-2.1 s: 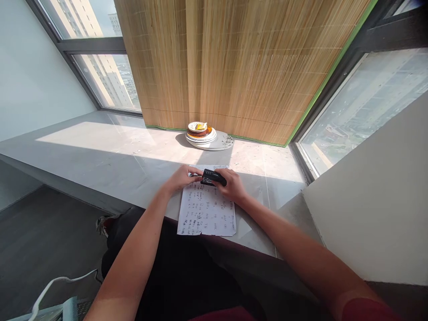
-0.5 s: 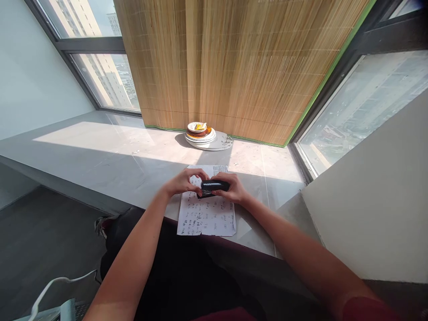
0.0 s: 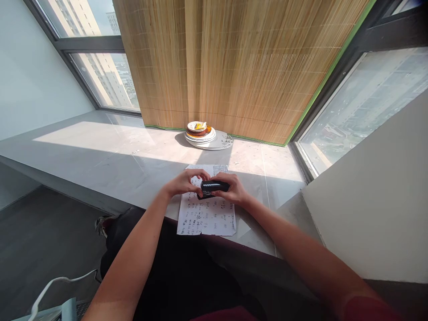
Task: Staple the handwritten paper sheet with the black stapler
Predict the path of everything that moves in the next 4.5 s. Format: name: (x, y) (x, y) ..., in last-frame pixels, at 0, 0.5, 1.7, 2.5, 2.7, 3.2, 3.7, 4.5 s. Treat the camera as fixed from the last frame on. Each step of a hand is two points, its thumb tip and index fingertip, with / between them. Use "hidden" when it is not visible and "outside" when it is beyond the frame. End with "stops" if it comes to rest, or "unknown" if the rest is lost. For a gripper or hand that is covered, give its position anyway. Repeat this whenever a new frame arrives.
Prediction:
black stapler: (213, 188) (217, 177) (215, 183) (215, 183) (215, 183) (220, 175) (236, 170) (233, 178)
handwritten paper sheet: (207, 202) (207, 202) (207, 202) (207, 202) (207, 202) (207, 202) (198, 193) (197, 192)
left hand: (207, 196)/(208, 183) (205, 182)/(205, 181) (206, 184)/(202, 179) (207, 185)/(206, 177) (206, 184)/(205, 178) (206, 176)/(204, 172) (202, 183)/(205, 175) (209, 194)/(220, 185)
right hand: (211, 193)/(209, 183) (215, 182)/(216, 173) (212, 187)/(212, 179) (211, 188)/(212, 179) (212, 187)/(212, 179) (216, 178)/(218, 172) (232, 170)/(234, 167) (228, 183)/(226, 178)

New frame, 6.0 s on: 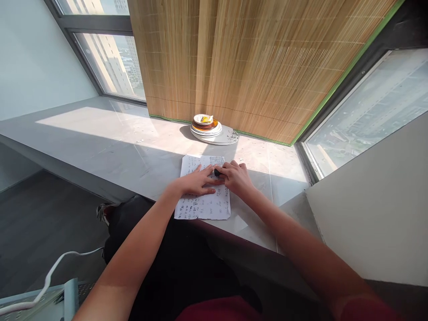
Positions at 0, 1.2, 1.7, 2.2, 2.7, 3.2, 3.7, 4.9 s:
black stapler: (221, 172) (218, 179) (214, 182) stops
handwritten paper sheet: (203, 187) (224, 194) (242, 197) (190, 185) (217, 192) stops
left hand: (215, 192)/(225, 184) (190, 153)/(189, 159) (186, 150)/(186, 157) (172, 143)/(176, 149) (191, 154)/(192, 161) (200, 167)/(202, 163) (199, 167)/(201, 163) (196, 166)/(200, 162)
right hand: (222, 174)/(214, 171) (218, 184)/(218, 182) (225, 166)/(230, 158) (178, 158)/(184, 148) (205, 163)/(213, 154) (211, 165)/(214, 154) (230, 170)/(227, 172) (226, 175)/(229, 186)

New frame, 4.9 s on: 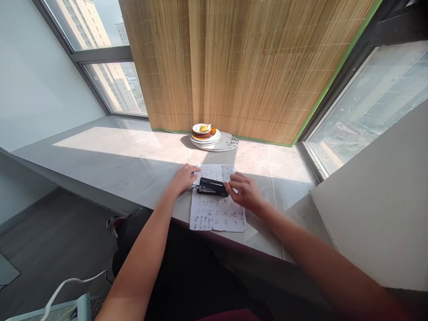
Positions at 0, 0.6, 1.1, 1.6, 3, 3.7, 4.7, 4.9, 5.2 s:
black stapler: (213, 187) (216, 179) (224, 176) (214, 186) (217, 187) (215, 186) (218, 182) stops
left hand: (197, 174)/(201, 171) (195, 161)/(203, 164) (195, 168)/(197, 165) (205, 166)/(207, 162) (188, 166)/(191, 167) (188, 169)/(191, 167) (196, 160)/(193, 162) (197, 160)/(197, 162) (197, 163)/(199, 163)
right hand: (225, 182)/(230, 193) (226, 184)/(215, 183) (225, 180)/(224, 177) (212, 193)/(208, 173) (240, 173)/(238, 171) (217, 186)/(213, 180) (219, 185)/(215, 175) stops

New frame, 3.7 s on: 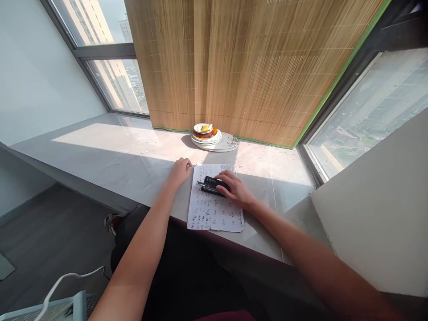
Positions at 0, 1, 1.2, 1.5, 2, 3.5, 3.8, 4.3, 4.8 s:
black stapler: (215, 186) (218, 182) (218, 182) (218, 183) (219, 182) (224, 179) (228, 179) (228, 180) (222, 186)
left hand: (188, 168)/(192, 167) (198, 160)/(194, 162) (198, 160)/(198, 162) (198, 163)/(200, 163) (199, 163)/(200, 162) (210, 181)/(210, 178) (210, 183)/(211, 178) (209, 184)/(206, 182) (213, 191)/(212, 183)
right hand: (217, 186)/(214, 180) (220, 186)/(216, 175) (219, 186)/(216, 175) (219, 186)/(217, 175) (219, 186)/(217, 176) (225, 182)/(223, 174) (228, 182)/(227, 173) (228, 183)/(227, 173) (221, 192)/(220, 183)

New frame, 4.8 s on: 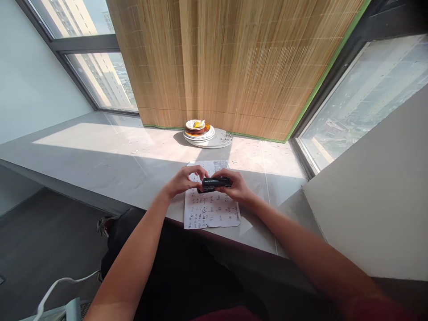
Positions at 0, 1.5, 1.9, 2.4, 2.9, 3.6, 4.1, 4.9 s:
black stapler: (215, 184) (235, 176) (230, 176) (226, 177) (225, 178) (236, 174) (206, 176) (205, 187)
left hand: (206, 189)/(205, 181) (218, 197)/(228, 190) (220, 200)/(230, 189) (220, 200)/(230, 189) (221, 199)/(230, 188) (221, 199)/(229, 188) (181, 154)/(189, 162) (185, 157)/(192, 166)
right hand: (214, 190)/(212, 180) (235, 180)/(228, 171) (231, 178)/(220, 169) (230, 179)/(217, 171) (231, 179)/(217, 173) (241, 177)/(232, 169) (207, 176)/(208, 170) (242, 168)/(249, 165)

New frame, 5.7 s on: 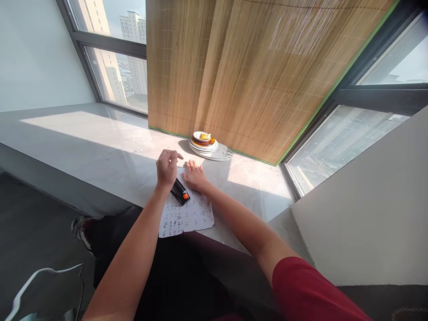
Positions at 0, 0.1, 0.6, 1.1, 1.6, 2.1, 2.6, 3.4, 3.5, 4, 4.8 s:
handwritten paper sheet: (186, 202) (188, 203) (219, 207) stops
left hand: (174, 151)/(182, 160) (172, 151)/(180, 159) (191, 169)/(194, 172) (195, 180)/(199, 179) stops
right hand: (182, 173)/(187, 164) (187, 174)/(193, 164) (215, 179)/(219, 171) (215, 188)/(213, 177) (221, 191)/(218, 178) (224, 184)/(221, 183) (224, 183)/(222, 182) (220, 184)/(222, 185) (220, 185)/(222, 186) (220, 186)/(222, 187) (223, 184)/(222, 185)

